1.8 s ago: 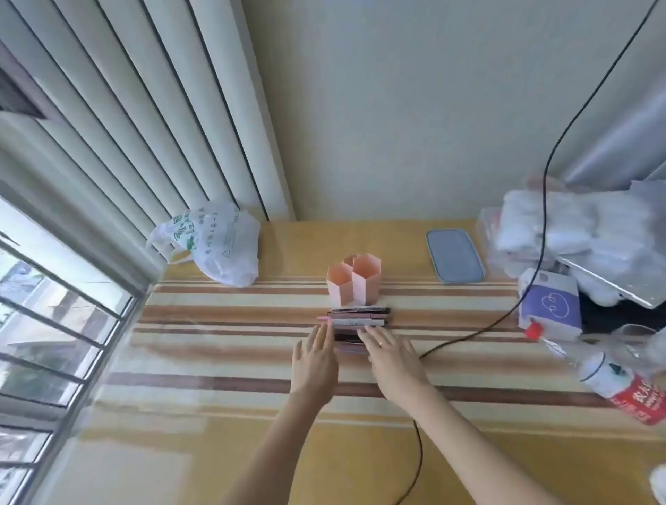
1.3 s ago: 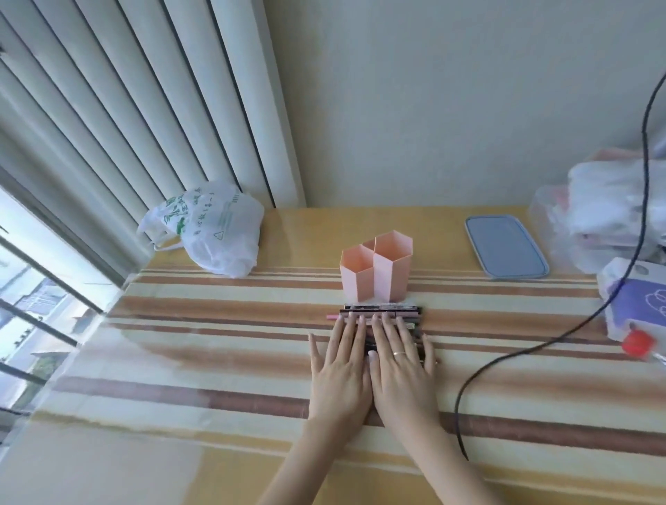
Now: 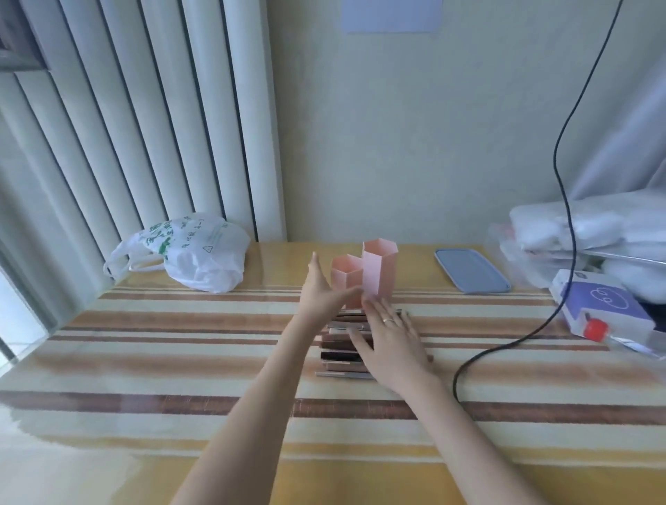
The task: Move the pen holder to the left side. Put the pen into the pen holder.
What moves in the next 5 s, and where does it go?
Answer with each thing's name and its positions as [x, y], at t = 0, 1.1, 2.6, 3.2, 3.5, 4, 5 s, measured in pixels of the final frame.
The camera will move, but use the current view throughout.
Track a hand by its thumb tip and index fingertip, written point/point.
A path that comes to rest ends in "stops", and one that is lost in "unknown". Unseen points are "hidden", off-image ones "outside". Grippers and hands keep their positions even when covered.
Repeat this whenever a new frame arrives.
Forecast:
pink hexagonal pen holder: [366, 272] [275, 319] [274, 320] [287, 322] [295, 324] [295, 323] [287, 323]
slim silver-grey pen: [346, 375] [346, 375] [354, 376] [386, 331] [416, 320] [353, 344] [340, 337]
dusty pink pen: [346, 368] [346, 368] [346, 368] [346, 368] [346, 368] [346, 368] [354, 405]
left hand: [364, 288]/[318, 255] [283, 334]/[247, 320] [287, 349]/[247, 333] [290, 352]/[256, 330] [294, 347]/[267, 323] [293, 348]/[268, 323] [281, 351]/[258, 323]
right hand: [352, 323]/[365, 292] [347, 345]/[341, 317] [362, 318]/[356, 296] [386, 321]/[413, 287] [431, 312]/[476, 291] [365, 340]/[373, 350] [371, 400]/[377, 401]

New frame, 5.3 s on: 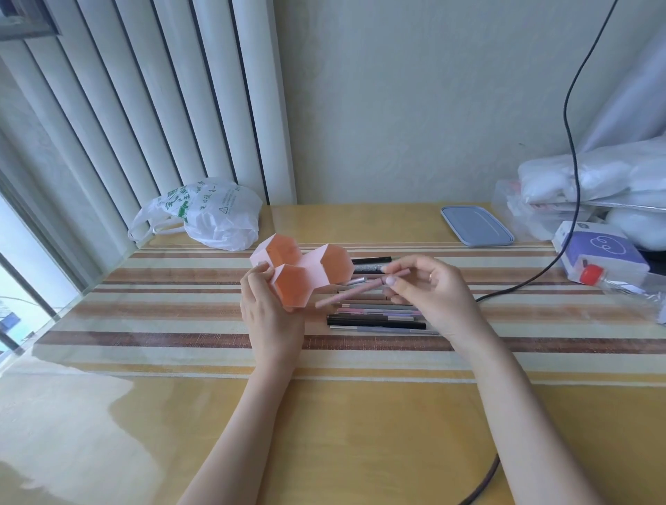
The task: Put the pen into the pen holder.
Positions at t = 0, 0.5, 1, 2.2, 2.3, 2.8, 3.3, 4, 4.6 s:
slim silver-grey pen: [350, 283] [353, 283] [352, 281] hidden hidden hidden [364, 276] [354, 274] [354, 272]
dusty pink pen: [363, 288] [380, 255] [377, 252] [326, 291] [326, 291] [326, 291] [321, 296] [311, 296] [310, 296]
slim silver-grey pen: [380, 330] [380, 330] [380, 330] hidden hidden hidden hidden [375, 329] [359, 319]
left hand: [298, 294]/[275, 272] [299, 298]/[277, 271] [301, 298]/[278, 271] [312, 305]/[283, 272] [310, 307]/[283, 272] [315, 307]/[283, 273] [324, 297]/[283, 273] [310, 296]/[275, 273] [309, 299]/[275, 273]
right hand: [389, 280]/[384, 274] [408, 254]/[428, 245] [409, 251]/[429, 243] [351, 288]/[353, 286] [352, 287]/[353, 280] [353, 285]/[353, 268] [334, 296]/[333, 292] [365, 325]/[364, 318] [359, 315]/[362, 317]

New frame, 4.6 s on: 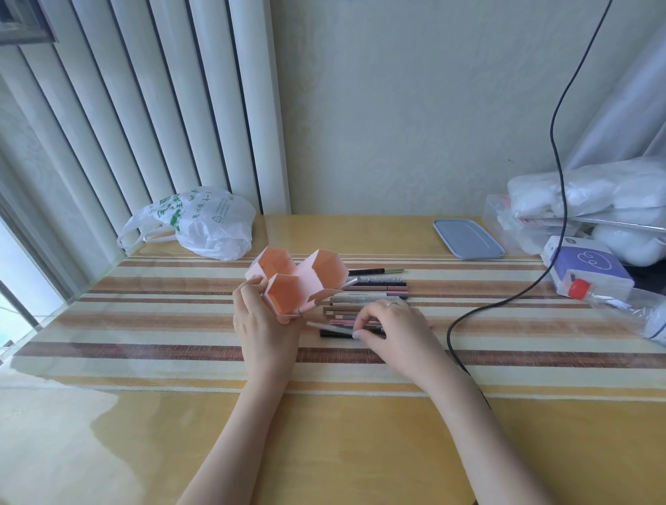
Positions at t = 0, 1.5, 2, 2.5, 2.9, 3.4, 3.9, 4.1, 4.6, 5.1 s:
slim silver-grey pen: [352, 331] [350, 277] [352, 285] [347, 291] [404, 268] [352, 287] stops
black pen with white lettering: [343, 335] [343, 335] [343, 335] [343, 335] [343, 335] [343, 335] [370, 335] [366, 336] [373, 313] [422, 273]
left hand: [302, 311]/[268, 284] [305, 310]/[273, 285] [320, 311]/[278, 283] [327, 305]/[281, 282] [314, 310]/[277, 284] [315, 311]/[275, 283] [309, 311]/[273, 283] [317, 314]/[275, 285] [303, 313]/[273, 283] [307, 310]/[274, 283]
right hand: [352, 328]/[355, 329] [370, 277]/[376, 265] [374, 273]/[401, 270] [377, 274]/[384, 266] [452, 262]/[469, 261] [407, 268]/[400, 270] [419, 336]/[409, 329] [406, 335]/[403, 333] [409, 279]/[400, 283] [480, 258]/[468, 251]

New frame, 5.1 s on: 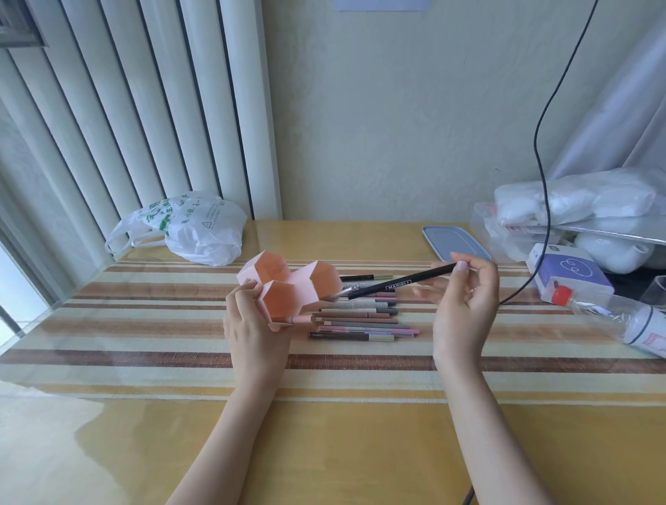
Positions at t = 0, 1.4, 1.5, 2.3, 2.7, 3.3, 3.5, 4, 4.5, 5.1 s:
black pen with white lettering: [402, 281] [333, 299] stops
brown pen with silver cap: [353, 336] [353, 336] [353, 337] [360, 313] [376, 300] [318, 303] [307, 307] [298, 312] stops
lavender and clear pen: [369, 331] [369, 331] [369, 331] [369, 331] [369, 331] [369, 331] [369, 331] [369, 331] [361, 333] [351, 318]
right hand: [464, 265]/[453, 259] [401, 325]/[393, 324] [398, 330]/[392, 329] [399, 281]/[392, 289] [426, 266]/[412, 273] [356, 286]/[346, 284] [338, 303]/[338, 298] [381, 307]/[379, 307] [395, 324]/[391, 324] [373, 305]/[371, 302]

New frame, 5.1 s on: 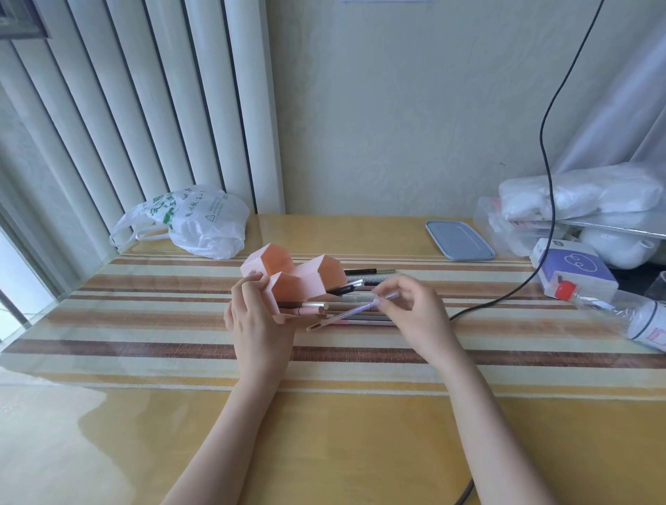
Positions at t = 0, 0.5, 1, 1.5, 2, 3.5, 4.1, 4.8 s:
lavender and clear pen: [354, 311] [405, 269] [363, 279] [351, 283] [349, 284] hidden [351, 283] [349, 284]
bright pink and silver pen: [364, 322] [364, 322] [364, 322] [364, 322] [369, 325] [394, 270] [343, 292] [342, 292]
left hand: [310, 309]/[267, 280] [290, 316]/[270, 281] [292, 318]/[273, 282] [292, 317]/[269, 280] [290, 317]/[267, 280] [292, 311]/[269, 282] [294, 315]/[269, 280] [280, 319]/[267, 282]
right hand: [376, 298]/[373, 295] [437, 260]/[458, 248] [383, 274]/[392, 277] [405, 293]/[393, 288] [413, 321]/[410, 314] [441, 251]/[456, 258] [380, 277]/[374, 278] [399, 321]/[395, 318]

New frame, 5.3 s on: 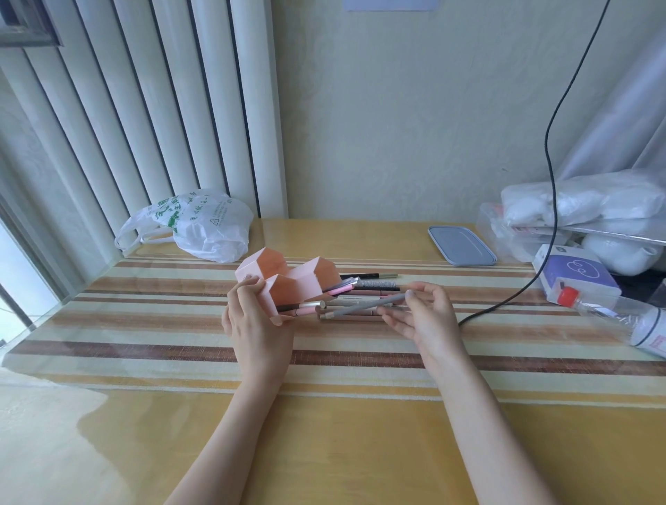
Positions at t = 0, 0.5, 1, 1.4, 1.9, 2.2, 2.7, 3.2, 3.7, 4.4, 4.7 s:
pink hexagonal pen holder: [288, 279] [290, 281] [301, 281] [293, 281] [291, 280] [291, 281] [293, 281] [296, 282] stops
dusty pink pen: [300, 311] [303, 314] [315, 319] hidden hidden hidden hidden hidden hidden hidden hidden
brown pen with silver cap: [297, 306] [301, 308] [319, 313] hidden hidden hidden hidden hidden hidden hidden hidden
bright pink and silver pen: [338, 291] [345, 295] [346, 294] [347, 294] [344, 291] [344, 292] [347, 295] stops
thick grey pen: [363, 306] [374, 285] [317, 307] [306, 311] [304, 308] [304, 309] [305, 311] stops
beige-pink pen: [362, 318] [362, 318] [362, 318] [362, 318] [359, 325] [359, 304] [372, 287] [356, 285] [346, 306] [382, 269] [374, 276]
left hand: [285, 319]/[264, 284] [292, 320]/[271, 284] [305, 321]/[281, 284] [287, 323]/[271, 284] [284, 322]/[268, 284] [283, 324]/[267, 285] [285, 323]/[269, 284] [296, 324]/[275, 285] [294, 323]/[277, 283] [311, 313]/[274, 284] [311, 313]/[276, 283]
right hand: [407, 291]/[406, 285] [415, 278]/[423, 284] [339, 299]/[347, 307] [399, 291]/[391, 286] [399, 322]/[395, 318] [389, 298]/[389, 299] [403, 279]/[419, 270] [388, 281]/[407, 265] [365, 282]/[377, 290] [430, 265]/[443, 282] [416, 268]/[431, 284]

